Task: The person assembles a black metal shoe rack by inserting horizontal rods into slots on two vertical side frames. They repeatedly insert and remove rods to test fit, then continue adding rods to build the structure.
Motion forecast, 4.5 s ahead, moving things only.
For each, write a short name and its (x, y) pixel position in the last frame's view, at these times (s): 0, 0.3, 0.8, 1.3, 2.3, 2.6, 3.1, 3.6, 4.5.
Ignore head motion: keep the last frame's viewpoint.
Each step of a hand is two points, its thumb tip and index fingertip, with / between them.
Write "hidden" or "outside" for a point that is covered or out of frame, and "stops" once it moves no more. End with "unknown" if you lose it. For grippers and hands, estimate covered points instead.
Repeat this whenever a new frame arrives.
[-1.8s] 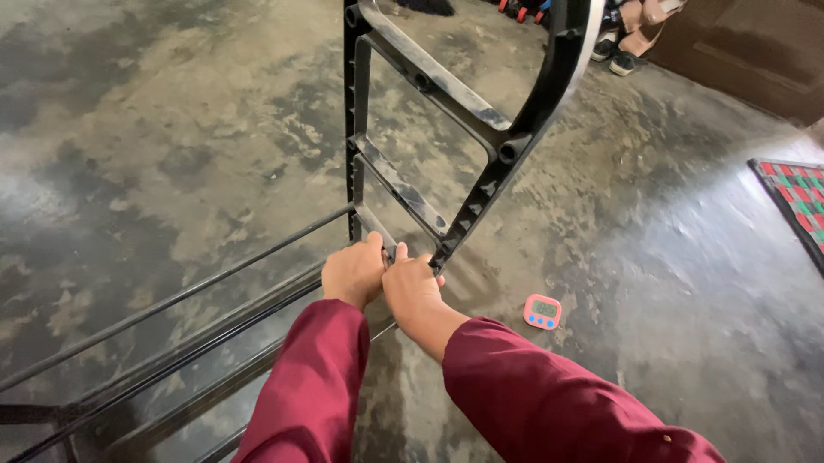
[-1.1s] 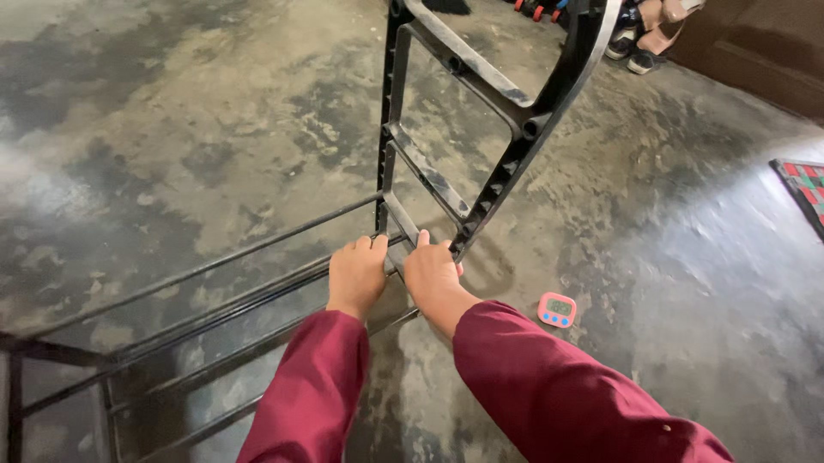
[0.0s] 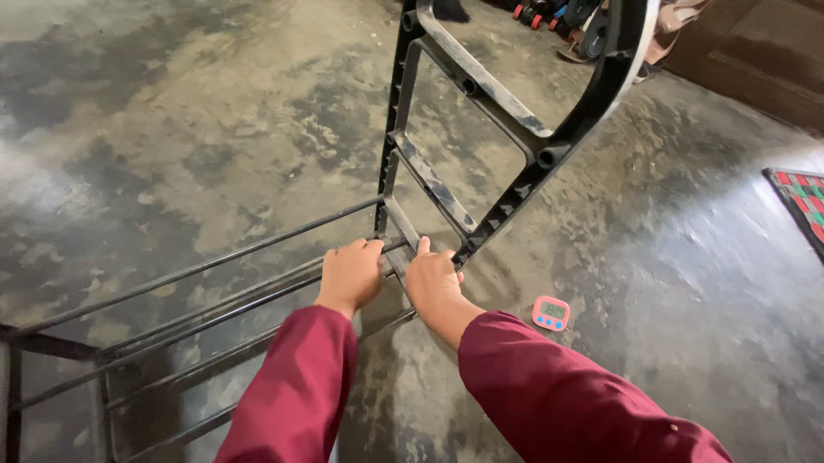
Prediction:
black metal rod: (221, 320) (230, 326) (243, 329) (259, 317) (270, 299) (262, 307) (247, 321) (183, 385) (183, 385)
left hand: (377, 261)/(378, 252) (376, 286)/(375, 245) (381, 280)/(376, 248) (410, 252)/(402, 242) (408, 245)/(398, 246) (404, 250)/(397, 250) (380, 266)/(377, 239) (294, 313)/(264, 264) (230, 344)/(225, 303)
right hand: (430, 280)/(433, 258) (427, 272)/(424, 242) (445, 263)/(494, 217) (442, 222)/(454, 197) (445, 220)/(455, 197) (434, 223)/(447, 198) (426, 239)/(495, 197) (344, 298)/(337, 253) (415, 252)/(403, 244)

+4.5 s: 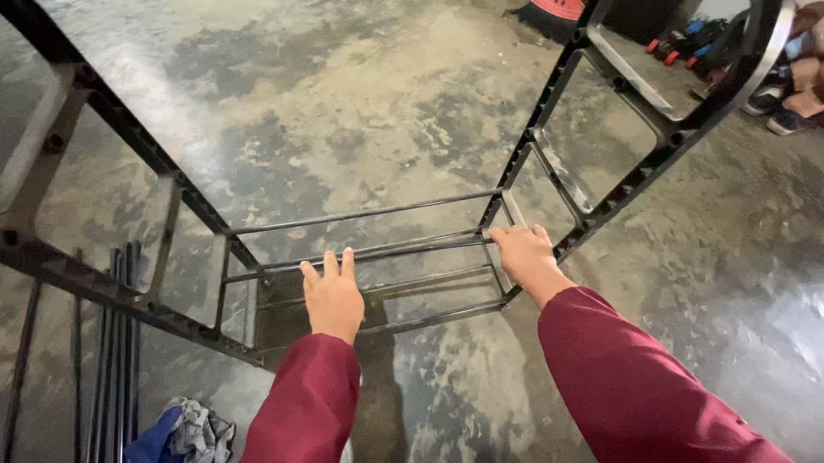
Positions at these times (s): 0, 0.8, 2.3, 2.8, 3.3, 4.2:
left hand: (342, 282)/(346, 248) (325, 301)/(312, 246) (226, 370)/(238, 354) (231, 319)/(209, 311) (227, 324)/(210, 322) (227, 324)/(211, 322)
right hand: (506, 246)/(496, 238) (416, 266)/(410, 223) (349, 265)/(347, 257) (326, 268)/(339, 261) (320, 270)/(346, 272) (345, 268)/(347, 262)

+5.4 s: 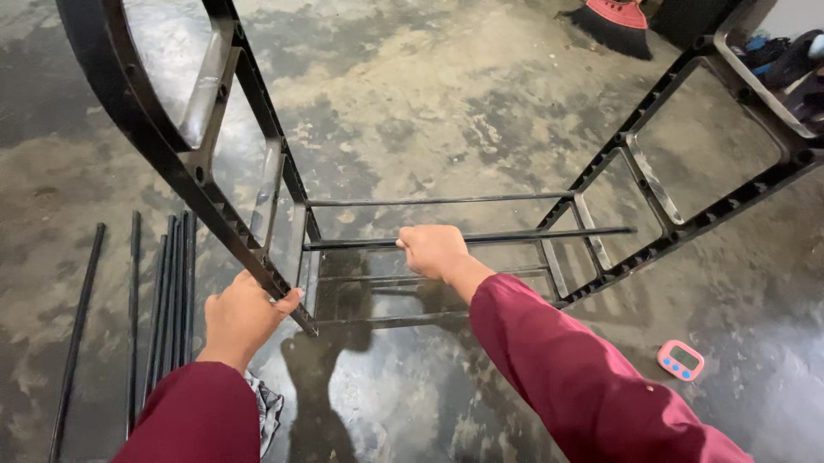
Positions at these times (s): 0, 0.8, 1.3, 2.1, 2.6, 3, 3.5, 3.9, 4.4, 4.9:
black metal rod: (466, 239) (455, 230) (431, 218) (262, 293) (167, 246) (121, 341) (134, 361) (120, 359) (131, 313) (131, 313)
left hand: (299, 294)/(282, 292) (286, 306)/(250, 277) (218, 324)/(193, 292) (217, 352)/(212, 315) (188, 334)/(192, 342) (99, 372)/(92, 378) (129, 413)/(128, 409) (109, 408)/(101, 382) (168, 388)/(126, 343) (299, 355)/(265, 299)
right hand: (403, 244)/(410, 247) (397, 249)/(404, 246) (423, 227)/(425, 223) (227, 300)/(218, 294) (154, 277)/(148, 224) (209, 314)/(202, 270) (218, 352)/(205, 314) (220, 359)/(203, 321) (227, 356)/(192, 314) (332, 335)/(300, 299)

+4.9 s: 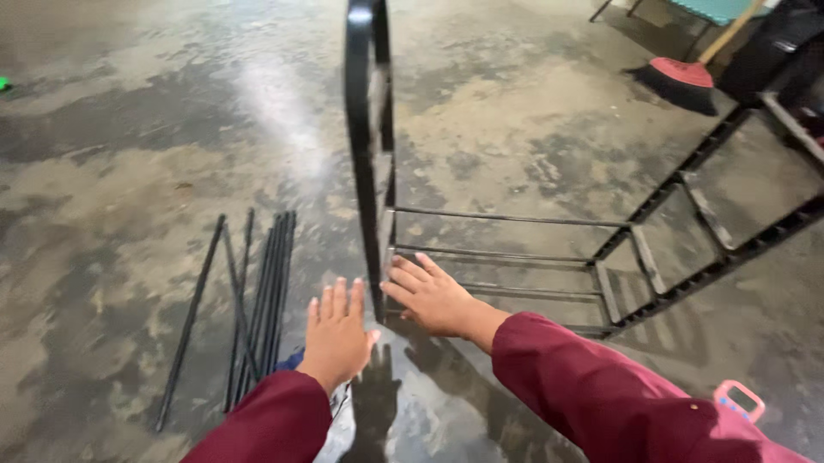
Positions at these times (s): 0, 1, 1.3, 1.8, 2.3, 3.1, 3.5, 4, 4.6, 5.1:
black metal rod: (510, 217) (510, 217) (510, 217) (510, 217) (499, 242) (499, 240) (499, 239) (500, 236) (498, 237) (494, 241)
left hand: (375, 332)/(354, 280) (488, 293)/(489, 246) (501, 286)/(501, 243) (510, 277)/(504, 239) (544, 267)/(541, 238) (577, 243)/(546, 253) (578, 237)/(547, 252) (569, 242)/(559, 240) (586, 242)/(560, 247) (584, 232)/(558, 247)
right hand: (405, 318)/(383, 283) (584, 295)/(589, 258) (612, 284)/(635, 259) (638, 303)/(647, 272) (622, 296)/(638, 261) (622, 286)/(639, 252) stops

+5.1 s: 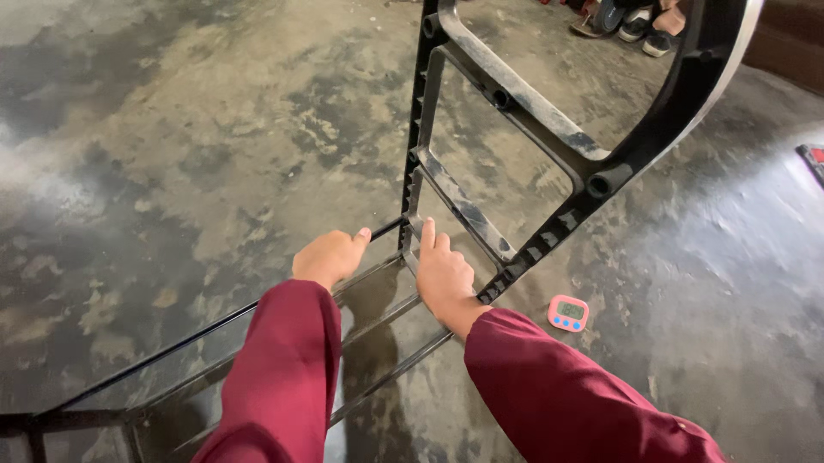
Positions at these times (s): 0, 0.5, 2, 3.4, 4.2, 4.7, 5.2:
black metal rod: (232, 316) (232, 315) (235, 337) (238, 348) (246, 323) (255, 316) (247, 317)
left hand: (364, 229)/(349, 252) (387, 249)/(376, 224) (350, 286)/(352, 278) outside outside outside outside
right hand: (430, 266)/(434, 219) (430, 262)/(435, 219) (417, 273)/(414, 221) (316, 308)/(322, 300) (306, 299)/(308, 286) (306, 294)/(305, 281) (282, 295)/(283, 284)

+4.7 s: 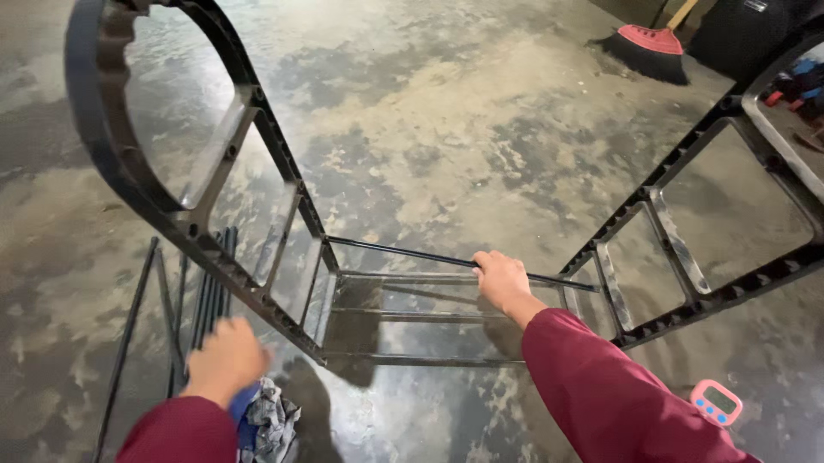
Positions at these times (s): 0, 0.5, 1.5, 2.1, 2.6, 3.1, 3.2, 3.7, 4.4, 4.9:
black metal rod: (460, 262) (463, 258) (466, 261) (465, 263) (462, 274) (463, 267) (465, 270) (466, 267) (475, 261) (452, 225)
left hand: (269, 350)/(239, 324) (201, 194)/(214, 177) (265, 264)/(264, 257) (263, 259)/(262, 253) (263, 260)/(263, 253) (265, 256)/(263, 248) (264, 257)/(260, 245) (265, 256)/(263, 249) (266, 257)/(262, 248) (280, 276)/(235, 241)
right hand: (475, 271)/(476, 262) (461, 263)/(463, 256) (463, 261)/(462, 260) (457, 264)/(465, 260) (459, 273)/(460, 277) (454, 270)/(460, 267) (455, 270)/(460, 271) (456, 270)/(466, 270) (463, 253)/(472, 266) (450, 250)/(450, 252)

